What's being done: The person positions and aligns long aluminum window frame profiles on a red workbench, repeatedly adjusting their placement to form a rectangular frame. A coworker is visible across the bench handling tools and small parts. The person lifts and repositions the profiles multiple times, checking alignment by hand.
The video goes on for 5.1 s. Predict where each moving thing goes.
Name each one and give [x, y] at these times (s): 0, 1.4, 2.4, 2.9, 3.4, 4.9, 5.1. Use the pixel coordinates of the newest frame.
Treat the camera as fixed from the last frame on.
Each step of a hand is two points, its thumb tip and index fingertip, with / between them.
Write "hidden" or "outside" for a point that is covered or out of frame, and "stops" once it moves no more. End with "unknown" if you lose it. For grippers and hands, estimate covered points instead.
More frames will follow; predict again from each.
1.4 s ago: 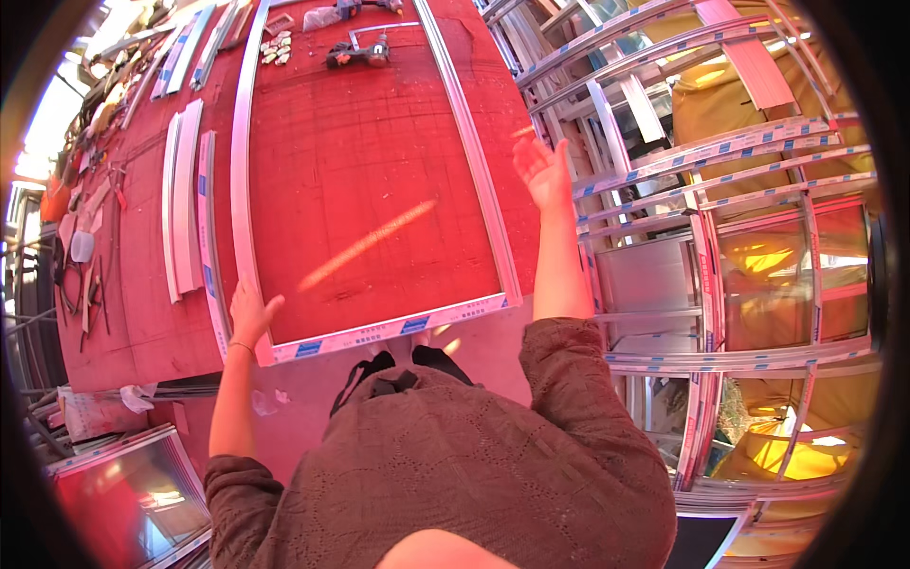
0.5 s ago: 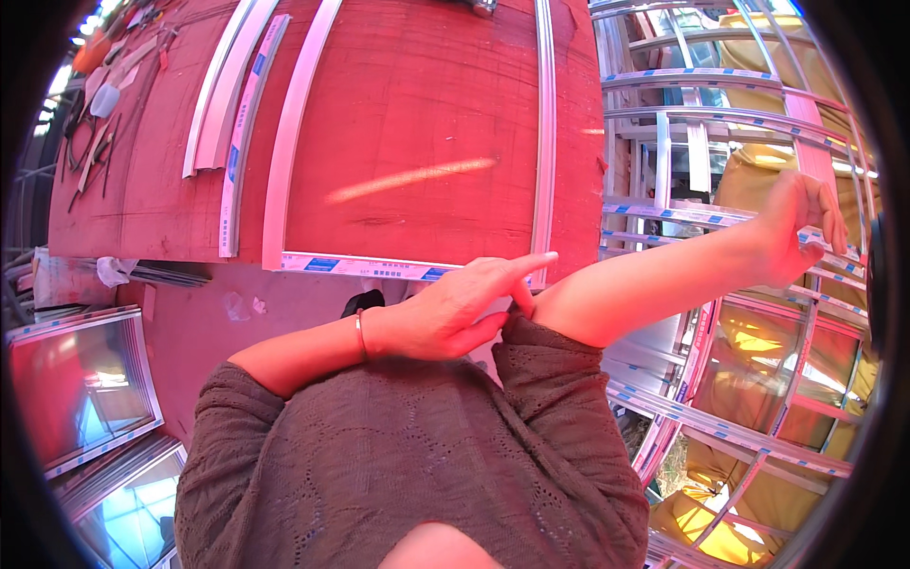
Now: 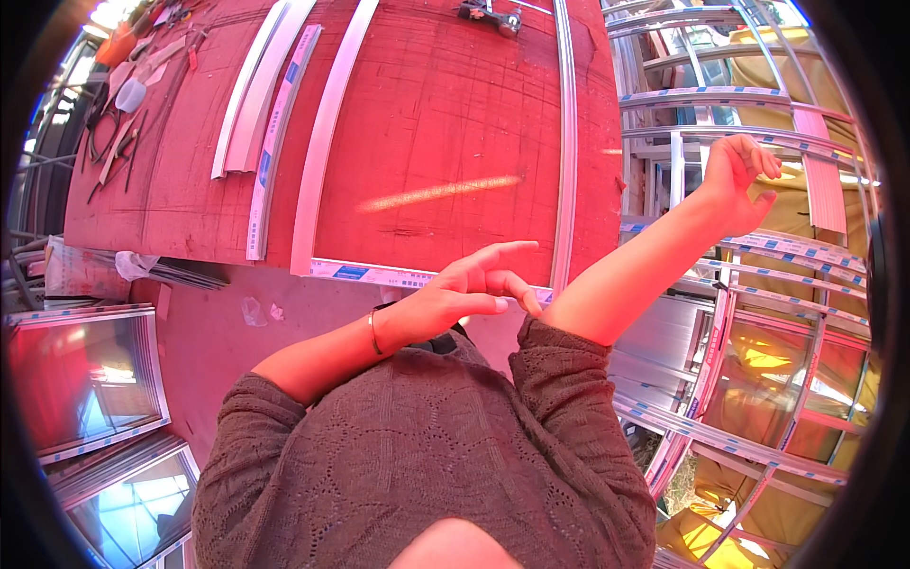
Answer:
rectangular aluminum window frame: [448, 128] [448, 128] [458, 72] [450, 73] [457, 70] stops
left hand: [508, 307]/[538, 252] [398, 275]/[397, 276] [321, 243]/[302, 221] [329, 253]/[304, 229] [336, 275]/[302, 227] [328, 277]/[295, 228] [329, 278]/[292, 230]
right hand: [777, 192]/[780, 170] [558, 272]/[536, 274] [494, 275]/[474, 276] [490, 266]/[475, 269] [525, 286]/[567, 277] [522, 303]/[559, 272] [522, 304]/[560, 273]

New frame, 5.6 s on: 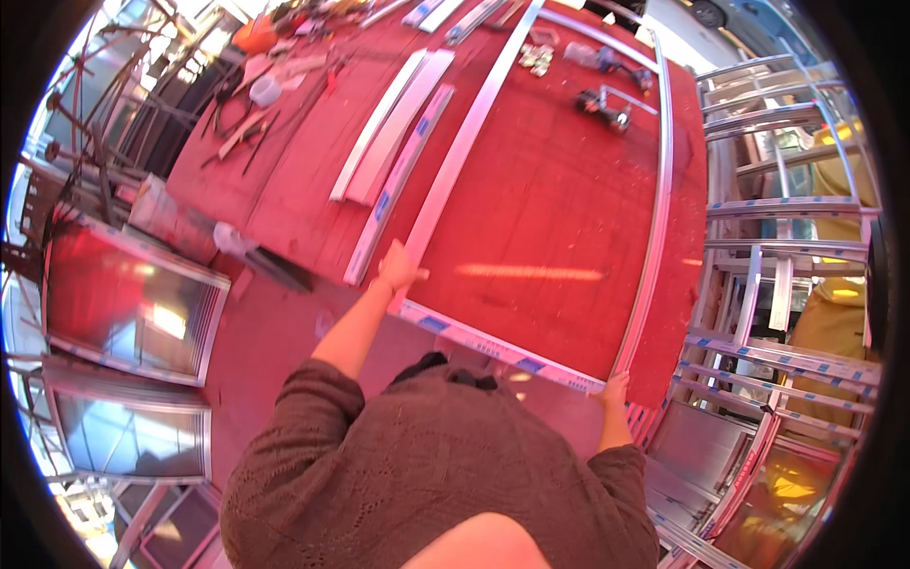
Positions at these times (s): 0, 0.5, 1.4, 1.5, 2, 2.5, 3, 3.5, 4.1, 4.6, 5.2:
rectangular aluminum window frame: [555, 192] [545, 204] [513, 226] [513, 226] [540, 209] [566, 166] [573, 167] [575, 173] [576, 165] stops
left hand: [426, 275]/[394, 241] [432, 220]/[428, 226] [369, 330]/[375, 331] [378, 328]/[384, 329] [414, 327]/[386, 291] [419, 328]/[400, 277] [414, 327]/[397, 275] stops
right hand: [586, 395]/[628, 372] [612, 290]/[636, 275] [613, 379]/[614, 388] [618, 380]/[621, 385] [615, 410]/[627, 401] [579, 394]/[603, 386] [590, 392]/[632, 377] [577, 393]/[621, 370] stops

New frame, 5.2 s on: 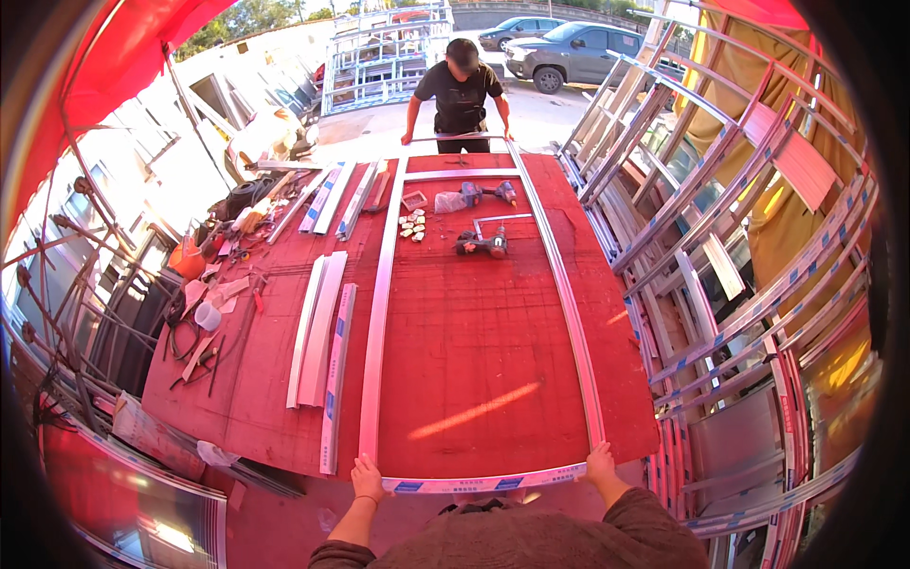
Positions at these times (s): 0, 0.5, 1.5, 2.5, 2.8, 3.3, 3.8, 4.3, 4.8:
rectangular aluminum window frame: [473, 306] [476, 304] [470, 307] [469, 310] [467, 309] [469, 312] [471, 311] [469, 308] [448, 325]
left hand: [394, 494]/[361, 456] [394, 494]/[361, 455] [394, 474]/[353, 455] [396, 494]/[357, 457] [395, 496]/[358, 459] [390, 497]/[355, 460] [391, 498]/[355, 460] [394, 499]/[357, 461] [387, 503]/[344, 464]
right hand: [575, 483]/[605, 442] [575, 481]/[603, 442] [582, 460]/[610, 445] [578, 481]/[611, 444] [578, 487]/[611, 444] [579, 485]/[609, 446] [580, 485]/[607, 449] [581, 487]/[609, 449] [589, 468]/[613, 456]

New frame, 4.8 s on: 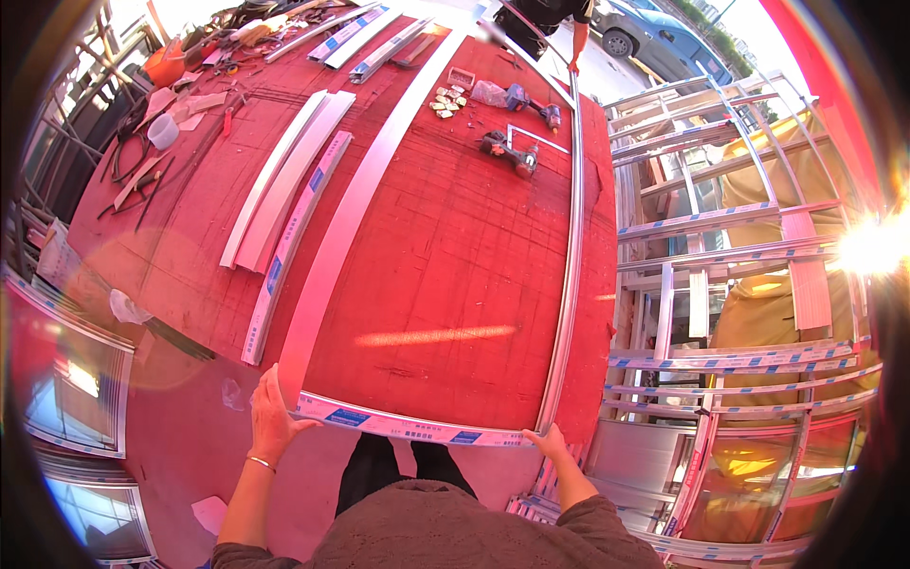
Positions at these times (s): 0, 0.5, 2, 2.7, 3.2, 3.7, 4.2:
rectangular aluminum window frame: [455, 228] [576, 283] [741, 336] [766, 409] [776, 411] [775, 392] [775, 388]
left hand: [317, 423]/[276, 365] [553, 533]/[585, 515] [806, 439]/[794, 426] [801, 430]/[786, 424] [800, 433]/[785, 427] stops
right hand: [522, 433]/[546, 428] [557, 401]/[565, 391] [726, 492]/[759, 470] [723, 503]/[772, 459] [727, 514]/[779, 470] [733, 512]/[773, 485] [734, 519]/[776, 483]

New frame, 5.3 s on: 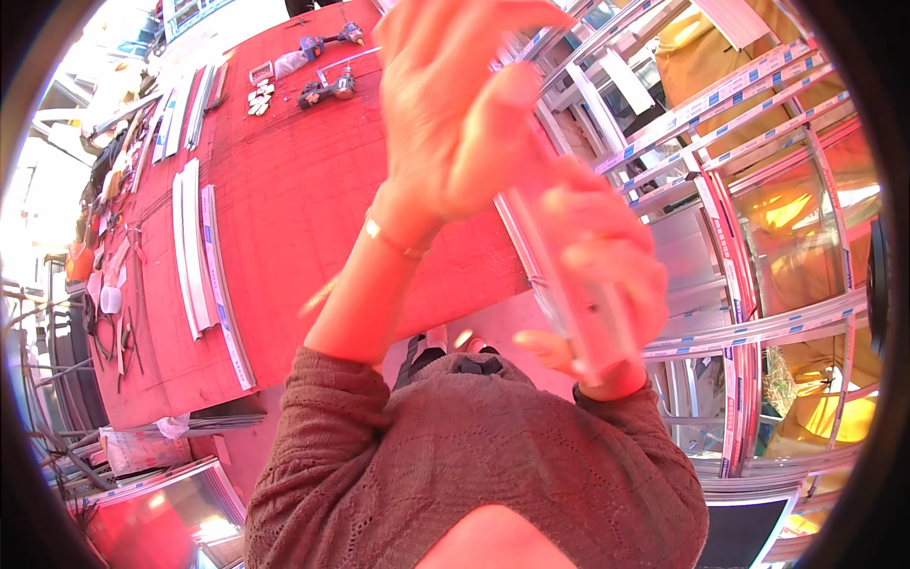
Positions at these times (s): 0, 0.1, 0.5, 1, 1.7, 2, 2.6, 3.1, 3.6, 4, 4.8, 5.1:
rectangular aluminum window frame: [491, 185] [443, 200] [357, 176] [345, 164] [346, 226] [347, 237] [334, 218] [339, 198] [371, 232] [371, 234] [344, 169] [347, 168]
left hand: [519, 77]/[524, 26] [374, 147]/[352, 80] [262, 326]/[261, 308] [297, 338]/[282, 337] [300, 356]/[270, 332] [298, 355]/[269, 332] [291, 345]/[263, 330] [295, 346]/[267, 330] [314, 395]/[274, 361] [315, 395]/[276, 362] [322, 390]/[271, 361] [324, 390]/[274, 362]
right hand: [510, 337]/[567, 241] [455, 378]/[450, 309] [353, 413]/[312, 364] [508, 271]/[532, 256] [532, 260]/[548, 257] [528, 256]/[547, 255] [519, 258]/[542, 257] [508, 258]/[529, 258] [524, 306]/[530, 282] [514, 312]/[527, 284] [505, 315]/[523, 279] [506, 318]/[522, 283]

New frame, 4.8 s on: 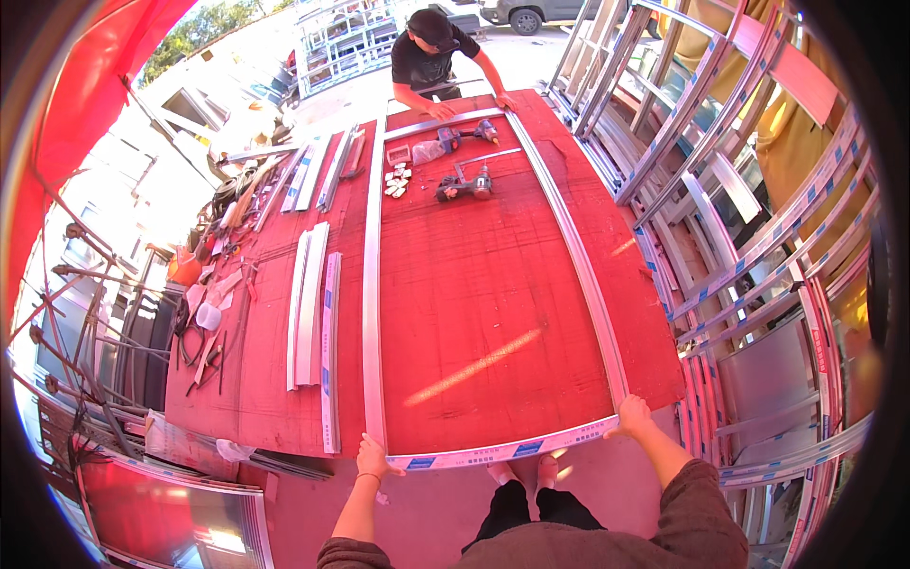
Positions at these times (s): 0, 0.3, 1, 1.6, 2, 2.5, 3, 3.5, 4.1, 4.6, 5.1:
rectangular aluminum window frame: [476, 270] [478, 270] [476, 269] [471, 265] [472, 266] [471, 266] [478, 268] [484, 304] [487, 290] [469, 308] [485, 348]
left hand: [404, 475]/[361, 434] [406, 475]/[363, 435] [408, 474]/[364, 434] [408, 476]/[364, 436] [407, 476]/[363, 436] [408, 476]/[364, 436] [406, 475]/[362, 434] [388, 468]/[352, 426] [379, 470]/[358, 438] [362, 455]/[359, 439] [357, 452]/[363, 445]
right hand: [607, 438]/[631, 403] [607, 441]/[629, 406] [608, 440]/[630, 407] [609, 442]/[630, 407] [608, 442]/[631, 407] [610, 441]/[633, 405] [611, 441]/[634, 405] [603, 433]/[637, 406] [577, 537]/[577, 536] [594, 522]/[598, 520] [624, 434]/[650, 399]

